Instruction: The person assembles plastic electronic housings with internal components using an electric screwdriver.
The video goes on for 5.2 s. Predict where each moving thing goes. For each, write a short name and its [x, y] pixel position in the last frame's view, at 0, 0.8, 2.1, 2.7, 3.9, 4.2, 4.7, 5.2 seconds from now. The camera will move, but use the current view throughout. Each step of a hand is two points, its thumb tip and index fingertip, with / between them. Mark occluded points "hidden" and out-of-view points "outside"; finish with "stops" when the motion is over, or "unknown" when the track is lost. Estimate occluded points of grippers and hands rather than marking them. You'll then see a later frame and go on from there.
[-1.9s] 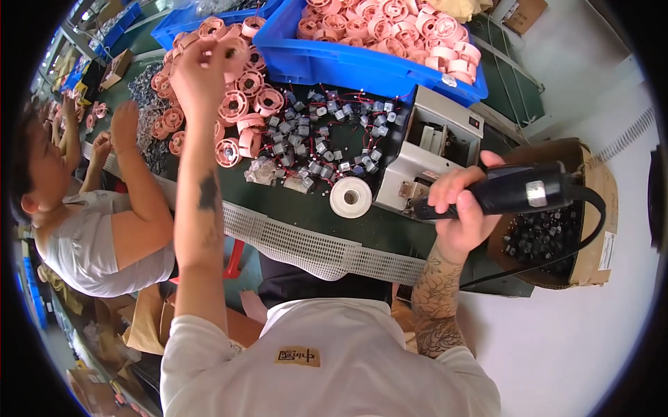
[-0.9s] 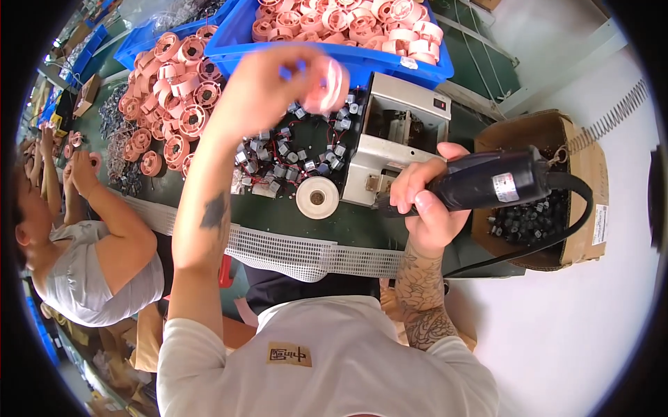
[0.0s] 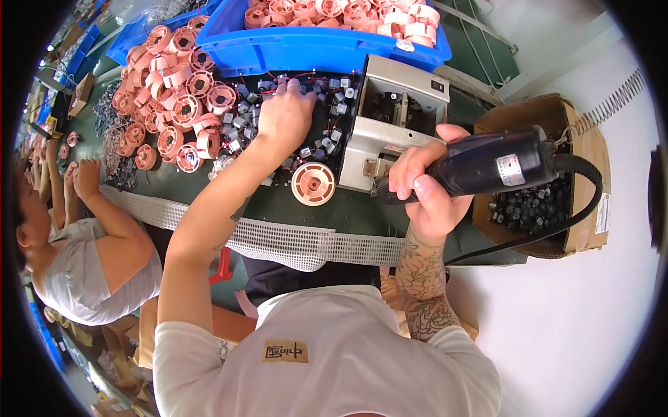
black electric screwdriver: [478, 165] [502, 181] [472, 169] [423, 136] [463, 162] [462, 166] [459, 158] [480, 169]
pink round plastic housing: [313, 183] [314, 184] [312, 185] [311, 185] [129, 83] hidden hidden hidden
small motor with wires: hidden [302, 178] [317, 183] [318, 183] hidden hidden hidden hidden
left hand: [303, 104]/[306, 95] [307, 195]/[318, 185] [314, 181]/[313, 166] [320, 181]/[318, 167] [123, 78]/[118, 81] [221, 5]/outside [280, 4]/outside [302, 206]/[315, 188]
right hand: [421, 182]/[440, 118] [437, 184]/[477, 121] [406, 185]/[423, 127] [341, 157]/[358, 96] [409, 170]/[430, 114] [399, 181]/[422, 123] [396, 172]/[419, 120] [424, 184]/[445, 122]

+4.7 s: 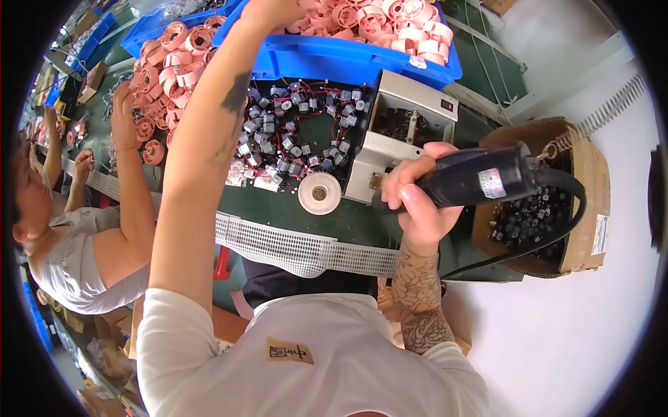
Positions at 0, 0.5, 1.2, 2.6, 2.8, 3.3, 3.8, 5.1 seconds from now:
black electric screwdriver: [464, 178] [484, 190] [479, 188] [490, 188] [491, 187] [504, 201] [488, 196] [467, 187]
small motor with wires: hidden hidden hidden [299, 185] [323, 189] [322, 190] hidden hidden
left hand: [301, 12]/[290, 3] [309, 213]/[324, 196] [300, 143]/[289, 131] [322, 183]/[318, 171] [335, 194]/[329, 182] [328, 197]/[316, 184] [326, 190]/[320, 175] [325, 186]/[322, 170]
right hand: [404, 188]/[430, 139] [430, 201]/[454, 143] [424, 200]/[448, 143] [428, 194]/[455, 142] [430, 194]/[454, 141] [438, 193]/[471, 146] [423, 190]/[453, 147] [386, 206]/[414, 128]

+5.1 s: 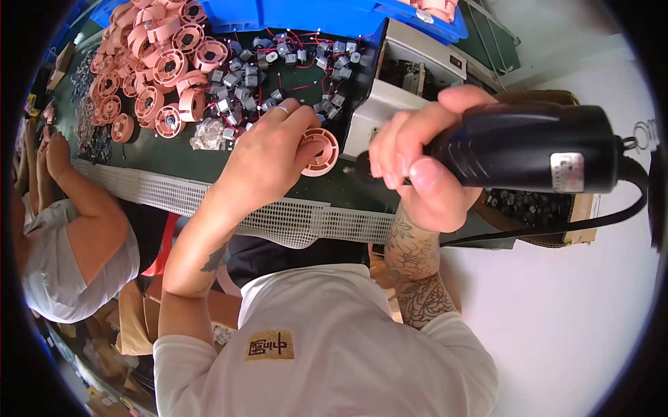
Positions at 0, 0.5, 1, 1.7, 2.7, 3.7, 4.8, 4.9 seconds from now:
black electric screwdriver: [511, 146] [463, 106] [442, 102] [495, 131] [496, 125] [513, 137] stops
pink round plastic housing: [315, 152] [316, 152] [317, 153] [242, 75] hidden hidden hidden hidden
pink round plastic housing: hidden hidden hidden hidden hidden [242, 71] [219, 74] [166, 66]
left hand: [317, 144]/[313, 126] [320, 140]/[310, 129] [316, 140]/[311, 129] [261, 85]/[252, 74] [235, 129]/[202, 97] [234, 74]/[246, 51] [229, 89]/[225, 60] [175, 71]/[156, 54]
right hand: [414, 164]/[447, 73] [350, 127]/[374, 58] [337, 133]/[362, 65] [438, 135]/[464, 70] [416, 134]/[450, 68] [452, 145]/[473, 75] [456, 141]/[487, 79] [456, 141]/[487, 79]

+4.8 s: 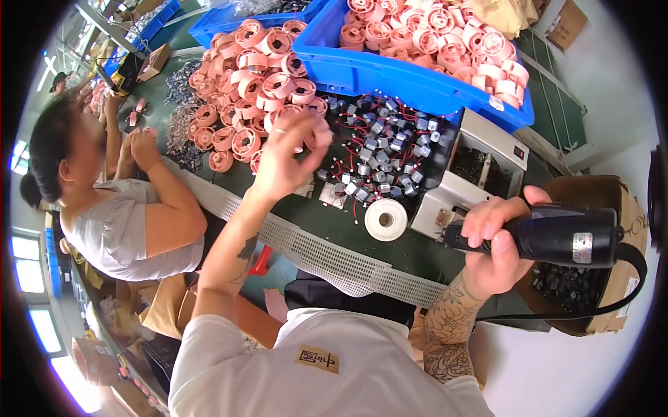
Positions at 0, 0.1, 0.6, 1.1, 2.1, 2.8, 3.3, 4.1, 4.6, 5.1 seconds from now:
black electric screwdriver: [545, 235] [544, 235] [545, 228] [546, 232] [550, 232] [560, 237] [555, 247] [547, 235] [538, 232] [544, 235]
pink round plastic housing: [314, 132] [267, 113] hidden hidden hidden hidden hidden hidden hidden hidden
left hand: [321, 146]/[320, 122] [275, 120]/[260, 100] [313, 127]/[317, 112] [344, 116]/[343, 102] [353, 107]/[354, 92] unknown
right hand: [495, 234]/[533, 177] [495, 234]/[533, 177] [493, 230]/[523, 173] [482, 228]/[525, 175] [486, 227]/[529, 178] [495, 237]/[535, 185] [496, 254]/[537, 196] [497, 241]/[528, 198] [482, 240]/[515, 194] [492, 241]/[526, 197]

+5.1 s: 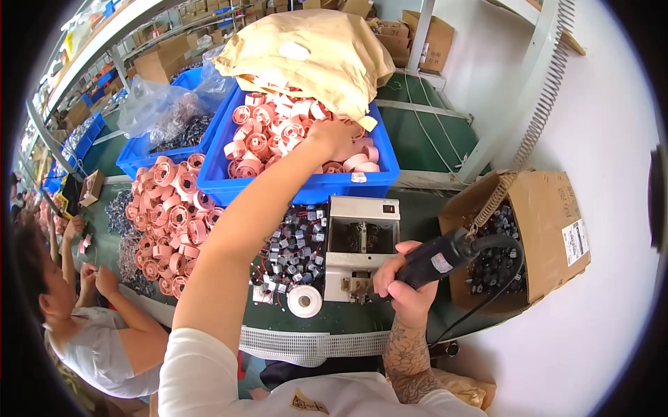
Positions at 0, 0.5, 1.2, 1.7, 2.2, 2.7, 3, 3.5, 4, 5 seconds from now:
black electric screwdriver: [430, 262] [430, 267] [434, 269] [435, 270] [436, 276] [440, 273] [444, 272] [446, 270] [444, 272] [455, 284]
left hand: [364, 147]/[357, 132] [293, 96]/[288, 88] [313, 85]/[313, 76] [294, 112]/[286, 102] [331, 82]/[324, 76] [303, 92]/[301, 86] [287, 111]/[292, 103] [306, 90]/[312, 79] [312, 102]/[323, 92] [332, 84]/[334, 78]
right hand: [384, 286]/[402, 242] [382, 294]/[398, 248] [394, 293]/[408, 249] [387, 296]/[400, 247] [392, 300]/[410, 256] [398, 299]/[410, 252] [401, 300]/[416, 249] [424, 301]/[437, 249] [418, 303]/[428, 254] [416, 314]/[431, 265]

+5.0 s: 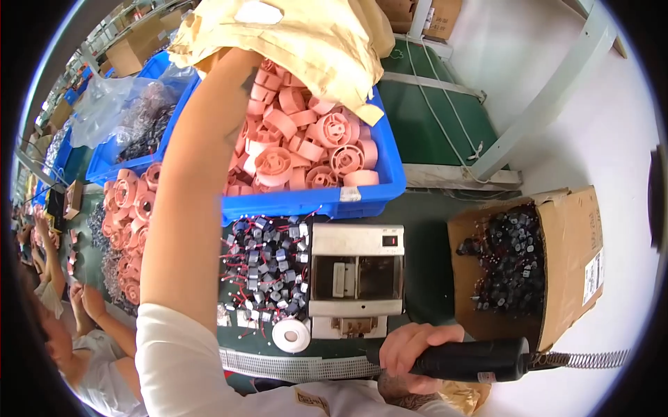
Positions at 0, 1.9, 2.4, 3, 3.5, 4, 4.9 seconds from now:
black electric screwdriver: [461, 361] [455, 353] [448, 356] [446, 352] [443, 355] [434, 344] [443, 345]
left hand: [310, 59]/[313, 50] [297, 80]/[305, 68] [239, 89]/[230, 85] [351, 22]/[345, 20] [298, 83]/[298, 74] [187, 107]/[170, 96] [167, 95]/[168, 90]
right hand: [412, 387]/[437, 335] [406, 378]/[435, 315] [390, 383]/[419, 322] [390, 376]/[423, 317] [389, 385]/[412, 320] [383, 370]/[403, 309] [416, 374]/[428, 312]

